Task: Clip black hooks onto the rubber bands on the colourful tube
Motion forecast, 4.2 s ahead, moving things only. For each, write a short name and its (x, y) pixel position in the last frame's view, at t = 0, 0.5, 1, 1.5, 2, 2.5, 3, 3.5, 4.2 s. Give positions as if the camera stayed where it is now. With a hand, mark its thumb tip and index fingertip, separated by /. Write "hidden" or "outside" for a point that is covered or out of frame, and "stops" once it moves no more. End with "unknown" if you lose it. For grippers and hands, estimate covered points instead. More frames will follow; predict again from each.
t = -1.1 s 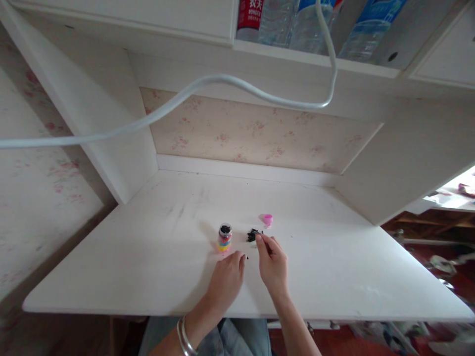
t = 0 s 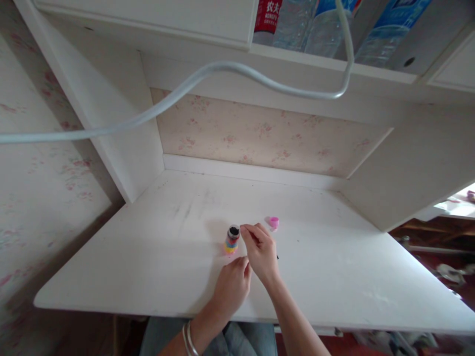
black rubber band: hidden (253, 262) (247, 253) (236, 229) hidden hidden hidden hidden hidden
black rubber band: hidden hidden hidden hidden (277, 252) (276, 254) (252, 235) (234, 231) hidden
left hand: (246, 267)/(251, 270) (249, 265)/(254, 266) (244, 259)/(248, 253) (234, 236)/(235, 228) (228, 236)/(234, 229) (223, 247)/(221, 243) (236, 250)/(228, 233) (233, 251)/(228, 238) (230, 253)/(229, 237)
right hand: (245, 230)/(239, 229) (258, 238)/(251, 236) (276, 257)/(270, 255) (276, 256)/(271, 254) (281, 255)/(277, 250) (280, 257)/(275, 256) (258, 237)/(253, 238) (238, 231)/(233, 233) (236, 241)/(232, 237)

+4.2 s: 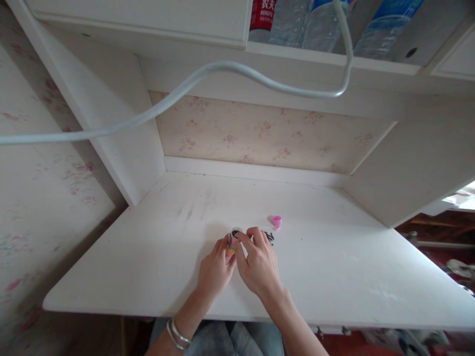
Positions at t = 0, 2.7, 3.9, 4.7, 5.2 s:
black rubber band: hidden hidden hidden (274, 249) (252, 233)
left hand: (233, 253)/(231, 237) (261, 247)/(262, 244) (266, 248)/(271, 241) (277, 248)/(277, 248) (263, 245)/(264, 239)
right hand: (238, 241)/(234, 237) (272, 229)/(265, 228) (283, 252)/(277, 250) (280, 257)/(272, 253) (287, 255)/(279, 251)

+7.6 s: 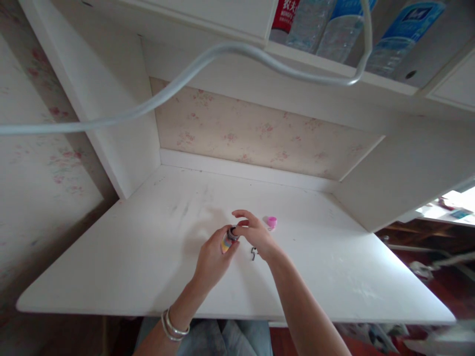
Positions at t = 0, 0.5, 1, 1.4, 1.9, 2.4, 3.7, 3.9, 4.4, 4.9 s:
black rubber band: (260, 253) (260, 253) (260, 253) (260, 253) (260, 253) (260, 253) (260, 253) (260, 253) (254, 252) (233, 228)
left hand: (235, 242)/(234, 227) (235, 240)/(234, 226) (230, 243)/(233, 226) (232, 242)/(235, 225) (235, 240)/(237, 226) (238, 238)/(234, 225) (228, 246)/(219, 232) (243, 267)/(242, 267) (254, 258)/(255, 262) (233, 232)/(233, 231)
right hand: (236, 232)/(232, 216) (244, 235)/(234, 228) (238, 239)/(231, 236) (239, 236)/(230, 237) (246, 241)/(233, 228) (245, 245)/(235, 233) (268, 258)/(261, 251) (270, 256)/(263, 256) (280, 255)/(274, 254) (279, 255)/(274, 254)

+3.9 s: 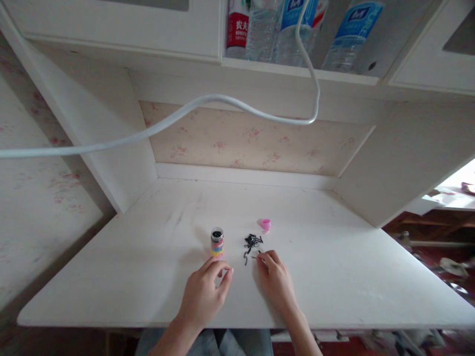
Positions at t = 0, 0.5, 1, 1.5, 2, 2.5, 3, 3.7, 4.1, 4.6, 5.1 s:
black rubber band: (254, 258) (247, 258) (217, 234) hidden hidden hidden hidden hidden hidden hidden hidden
black rubber band: hidden (265, 255) (265, 254) (262, 252) (217, 230) (216, 232) hidden hidden hidden hidden hidden
left hand: (228, 273)/(229, 274) (244, 264)/(247, 268) (212, 237)/(214, 236) (202, 236)/(206, 234) (208, 246)/(219, 236) (217, 241)/(223, 238) (212, 243)/(220, 238) (211, 246)/(220, 239) (212, 246)/(219, 239) (214, 245)/(214, 234) (228, 241)/(222, 231)
right hand: (261, 261)/(255, 261) (270, 259)/(266, 259) (270, 259)/(266, 259) (266, 255)/(263, 257) (224, 230)/(219, 233) (223, 229)/(218, 231) (247, 237)/(243, 239) (255, 260)/(249, 261) (246, 261)/(243, 259) (249, 256)/(244, 260) (249, 257)/(244, 261)

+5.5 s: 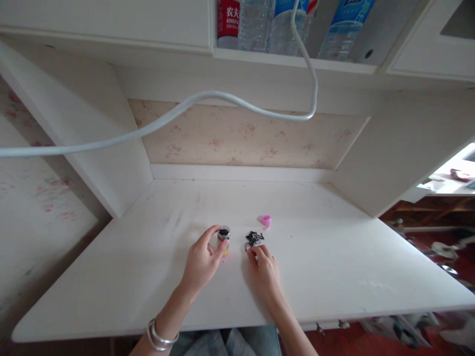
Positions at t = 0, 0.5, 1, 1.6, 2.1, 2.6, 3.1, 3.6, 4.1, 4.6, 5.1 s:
black rubber band: (246, 247) (233, 227) (219, 233) hidden hidden hidden hidden hidden hidden hidden hidden
black rubber band: hidden hidden hidden hidden hidden (251, 247) (259, 238) (224, 228) (224, 233) hidden hidden
left hand: (226, 241)/(220, 228) (225, 240)/(220, 228) (223, 240)/(222, 229) (223, 239)/(221, 228) (222, 239)/(222, 227) (226, 240)/(223, 226) (225, 242)/(223, 226) (226, 244)/(226, 232) (226, 246)/(226, 232) (226, 245)/(227, 233) (220, 257)/(217, 241)
right hand: (252, 252)/(247, 254) (239, 230)/(236, 234) (218, 224)/(220, 226) (227, 237)/(221, 232) (221, 238)/(221, 233) (254, 251)/(254, 245) (257, 241)/(254, 244) (228, 228)/(224, 232) (227, 232)/(228, 220) (224, 230)/(228, 222) (264, 245)/(262, 239)

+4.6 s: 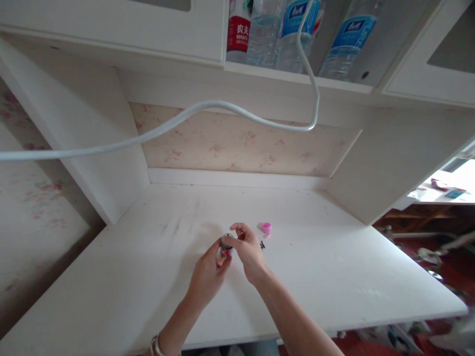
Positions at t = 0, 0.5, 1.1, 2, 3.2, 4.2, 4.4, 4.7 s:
black rubber band: hidden hidden (262, 248) (240, 238) (228, 232) hidden hidden hidden
black rubber band: hidden hidden (249, 244) (232, 280) (225, 235) hidden hidden hidden
left hand: (228, 255)/(229, 242) (223, 268)/(219, 251) (247, 259)/(250, 249) (229, 283)/(234, 278) (222, 236)/(226, 235) (213, 263)/(215, 264) (212, 273)/(213, 281) (213, 275)/(216, 284)
right hand: (226, 240)/(230, 231) (265, 255)/(263, 248) (269, 250)/(263, 251) (245, 243)/(241, 241) (249, 253)/(245, 258) (242, 251)/(242, 243) (240, 246)/(239, 248) (246, 244)/(243, 249)

